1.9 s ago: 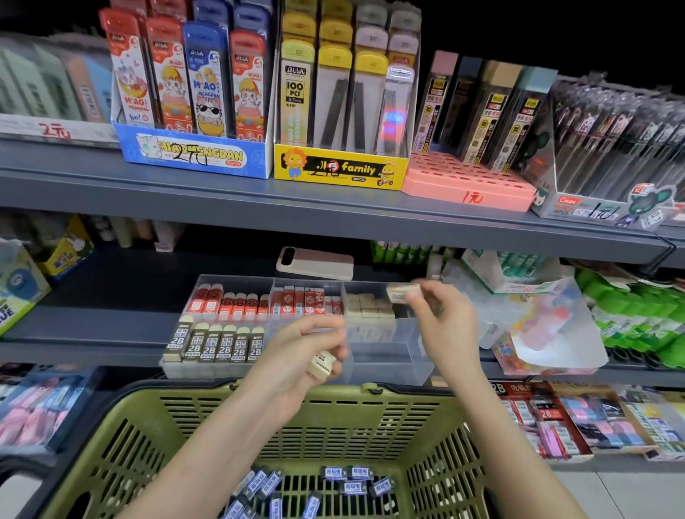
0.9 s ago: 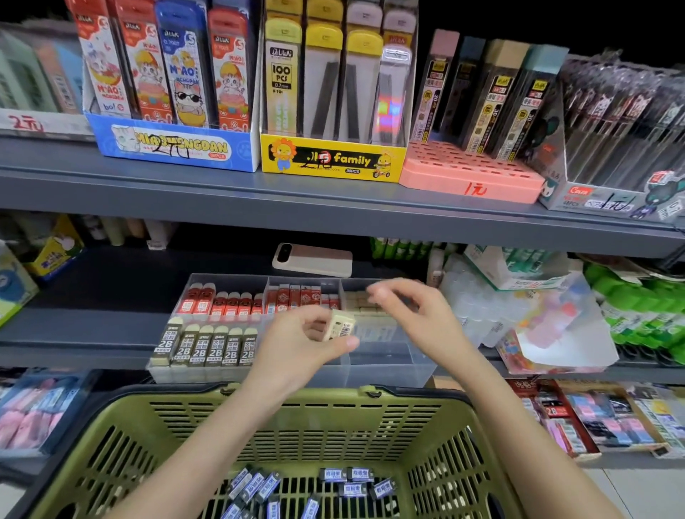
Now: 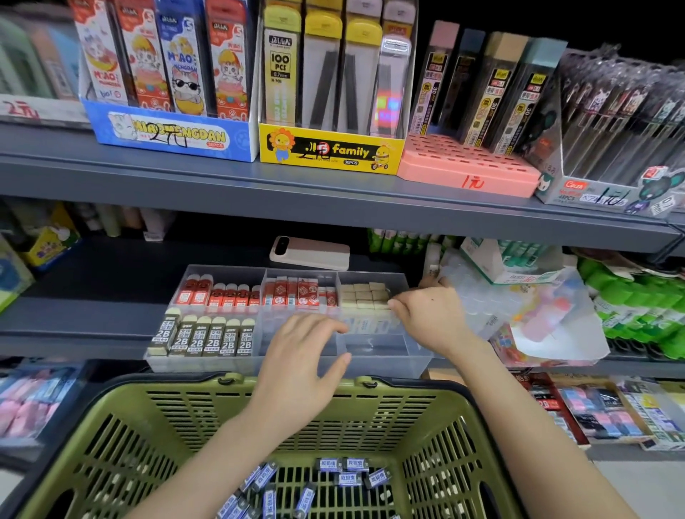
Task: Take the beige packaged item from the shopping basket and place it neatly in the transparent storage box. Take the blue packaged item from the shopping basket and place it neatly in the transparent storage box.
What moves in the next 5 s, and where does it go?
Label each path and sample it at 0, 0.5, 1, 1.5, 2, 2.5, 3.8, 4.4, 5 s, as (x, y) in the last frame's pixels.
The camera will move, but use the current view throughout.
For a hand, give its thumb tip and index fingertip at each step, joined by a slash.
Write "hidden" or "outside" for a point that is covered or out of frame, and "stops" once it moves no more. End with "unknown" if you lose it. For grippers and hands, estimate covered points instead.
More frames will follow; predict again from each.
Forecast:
handful of blue-labelled erasers: hidden hidden hidden hidden outside outside (252, 509) (253, 462) (222, 393)
cream 2B eraser in dark sleeve: hidden hidden hidden hidden hidden outside outside (221, 490) (189, 424)
left hand: (352, 351)/(351, 324) (278, 383)/(277, 370) outside/(258, 478) outside/(250, 498) outside outside (274, 475)/(276, 489) (263, 443)/(280, 443) (240, 393)/(257, 382)
right hand: (387, 293)/(393, 305) (363, 361)/(362, 351) (331, 499)/(333, 461) outside outside (298, 501)/(304, 516) (315, 490)/(314, 471) (271, 444)/(272, 420) (291, 383)/(275, 359)

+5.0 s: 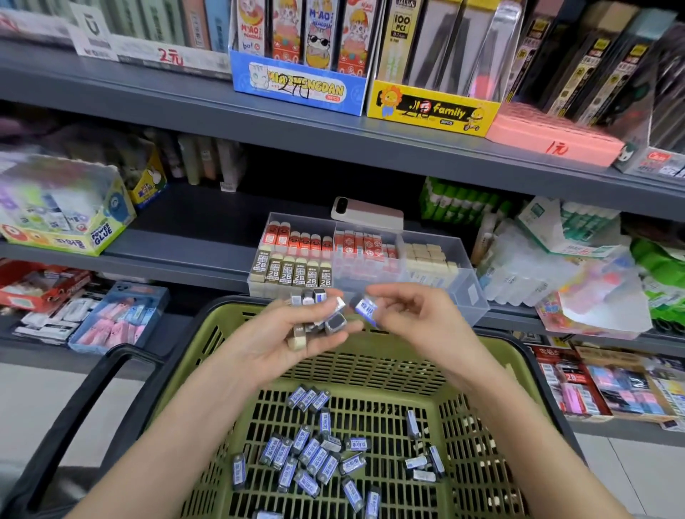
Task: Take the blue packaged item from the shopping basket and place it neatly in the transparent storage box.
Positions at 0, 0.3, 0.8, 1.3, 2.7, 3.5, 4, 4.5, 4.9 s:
handful of blue-labelled erasers: (323, 311) (282, 269) (287, 236) (292, 244) (269, 238) (267, 238) (267, 243) (267, 246) (276, 249)
blue-labelled black eraser: (367, 310) (369, 271) (359, 296) hidden (344, 290) (344, 286) (342, 291) stops
cream 2B eraser in dark sleeve: (299, 332) (263, 293) (273, 261) (279, 270) (276, 274) (273, 273) (273, 277) (274, 281) (281, 286)
left hand: (340, 312)/(350, 307) (294, 256)/(306, 258) (297, 223)/(305, 226) (301, 230)/(310, 231) (290, 232)/(293, 229) (287, 233)/(290, 228) (290, 237)/(291, 231) (290, 240)/(292, 236) (300, 238)/(305, 244)
right hand: (374, 312)/(361, 292) (375, 274)/(370, 264) (348, 288)/(349, 295) (340, 245)/(341, 278) (338, 275)/(343, 284) (341, 283)/(346, 273) (346, 290)/(334, 285) (358, 276)/(345, 282) (318, 247)/(310, 238)

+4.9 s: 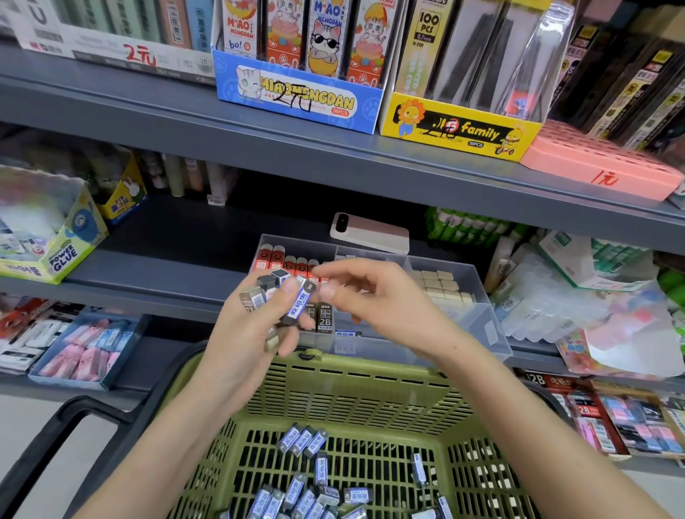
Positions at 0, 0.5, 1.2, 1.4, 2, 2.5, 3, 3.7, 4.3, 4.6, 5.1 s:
handful of blue-labelled erasers: (268, 291) (272, 295) (270, 297) (269, 302) (278, 312) (279, 307) stops
blue-labelled black eraser: (300, 303) (360, 314) (347, 324) stops
blue-labelled black eraser: hidden hidden (308, 286) (310, 285) (367, 298) (348, 307) (348, 309) (347, 312) (363, 305) (354, 311) (347, 298)
left hand: (297, 280)/(303, 282) (286, 271)/(304, 284) (296, 281)/(308, 280) (314, 290)/(314, 276) (301, 291)/(319, 274) (294, 279)/(293, 282) (289, 276)/(300, 292) (297, 278)/(304, 294) (295, 284)/(305, 295) stops
right hand: (318, 288)/(308, 276) (360, 304)/(373, 301) (340, 273)/(335, 304) (320, 294)/(307, 306) (362, 312)/(376, 298) (342, 305)/(362, 301) (363, 298)/(366, 316) (355, 300)/(363, 298) (372, 293)/(374, 301) (372, 300)/(374, 310) (358, 289)/(360, 288)

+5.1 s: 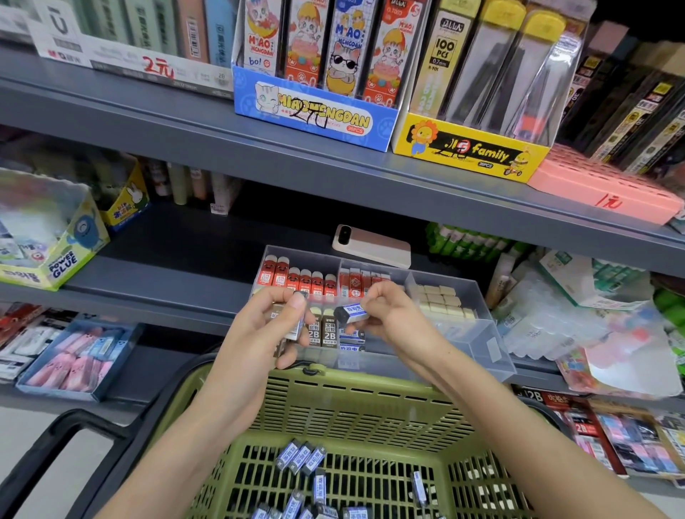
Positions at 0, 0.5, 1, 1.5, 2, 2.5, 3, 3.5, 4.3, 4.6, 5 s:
blue-labelled black eraser: (352, 312) (353, 312) (353, 323) (349, 325) (352, 326) (356, 327) (356, 327) hidden hidden hidden hidden
blue-labelled black eraser: hidden hidden hidden (321, 315) (348, 318) (389, 351) hidden hidden hidden hidden hidden
cream 2B eraser in dark sleeve: hidden hidden (274, 316) (282, 322) (303, 331) (308, 326) (324, 328) (344, 325) (274, 312) stops
left hand: (305, 298)/(312, 311) (302, 299)/(309, 311) (312, 297)/(313, 301) (315, 308)/(322, 303) (342, 319)/(342, 302) (313, 302)/(333, 287) (331, 308)/(342, 294) (345, 299)/(355, 293) (274, 337)/(258, 301) (265, 342)/(258, 309) (275, 411)/(278, 401)
right hand: (363, 303)/(365, 302) (365, 298)/(363, 297) (374, 317)/(369, 322) (368, 315)/(365, 320) (357, 302)/(348, 323) (381, 341)/(393, 339) (370, 336)/(410, 349) (339, 327)/(336, 336) (276, 292)/(275, 295) (280, 299)/(277, 295) (311, 499)/(312, 461)

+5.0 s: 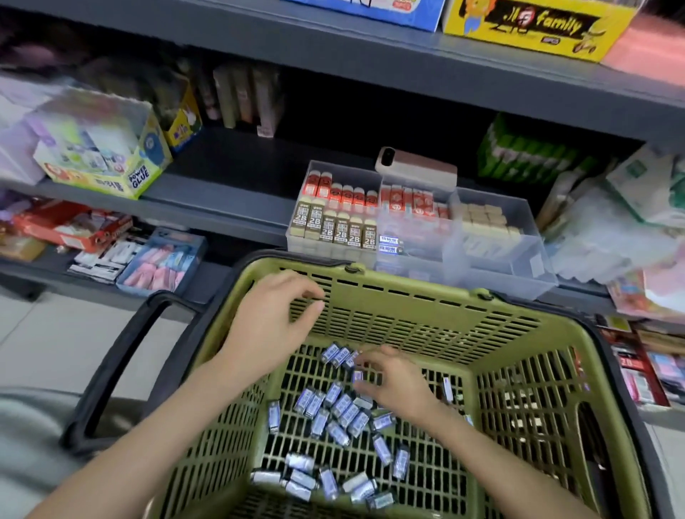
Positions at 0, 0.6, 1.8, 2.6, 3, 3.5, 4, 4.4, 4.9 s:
handful of blue-labelled erasers: hidden (337, 408) (367, 366) (375, 305) (322, 210) (327, 208) (331, 218) (336, 227) (332, 230)
blue-labelled black eraser: hidden hidden hidden (413, 281) (401, 238) (391, 241) stops
blue-labelled black eraser: hidden hidden hidden hidden hidden hidden (363, 216) (435, 204) (421, 262)
left hand: (320, 302)/(323, 295) (329, 439)/(322, 384) (377, 332)/(391, 366) (394, 268)/(420, 294) (316, 166)/(357, 174) (317, 167)/(356, 173) (331, 176)/(369, 186) (330, 187)/(363, 193) (324, 194)/(357, 198)
right hand: (350, 383)/(351, 357) (357, 423)/(357, 388) (354, 389)/(351, 334) (416, 286)/(392, 260) (411, 237)/(419, 233) (395, 257)/(393, 259) (366, 205)/(365, 214) (430, 195)/(430, 186) (417, 256)/(421, 256)

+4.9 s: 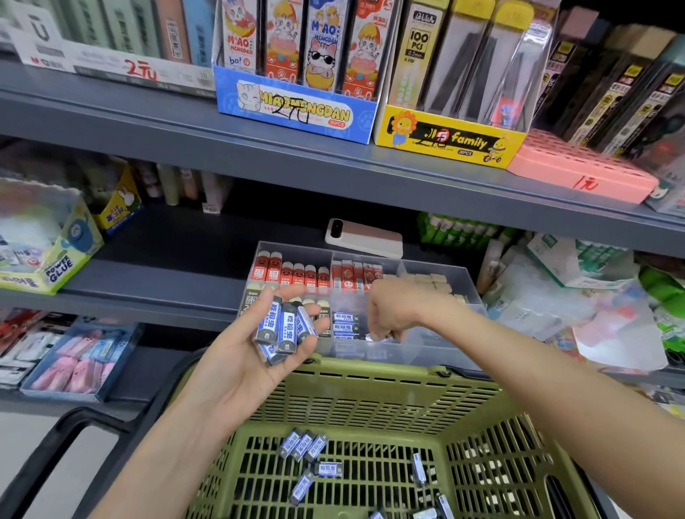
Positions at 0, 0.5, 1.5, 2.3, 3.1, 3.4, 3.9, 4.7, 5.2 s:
handful of blue-labelled erasers: (283, 327) (289, 330) (284, 328) (282, 328) (272, 329) (269, 329) (271, 327) (288, 349) (282, 336)
blue-labelled black eraser: hidden hidden (372, 303) (375, 329) stops
blue-labelled black eraser: hidden hidden hidden hidden (387, 302) (373, 314) (373, 319) stops
blue-labelled black eraser: hidden hidden hidden hidden hidden hidden hidden (325, 328) (392, 328)
left hand: (272, 290)/(307, 291) (278, 294)/(317, 296) (284, 300)/(308, 295) (282, 299)/(305, 293) (289, 301)/(300, 300) (287, 305)/(298, 302) (288, 308)/(293, 296) (295, 308)/(325, 318) (264, 294)/(318, 300)
right hand: (373, 331)/(376, 329) (365, 316)/(388, 327) (382, 303)/(382, 307) (364, 302)/(365, 311) (396, 295)/(408, 287) (387, 299)/(383, 307) (394, 305)/(387, 309) (329, 315)/(325, 304) (386, 328)/(386, 320)

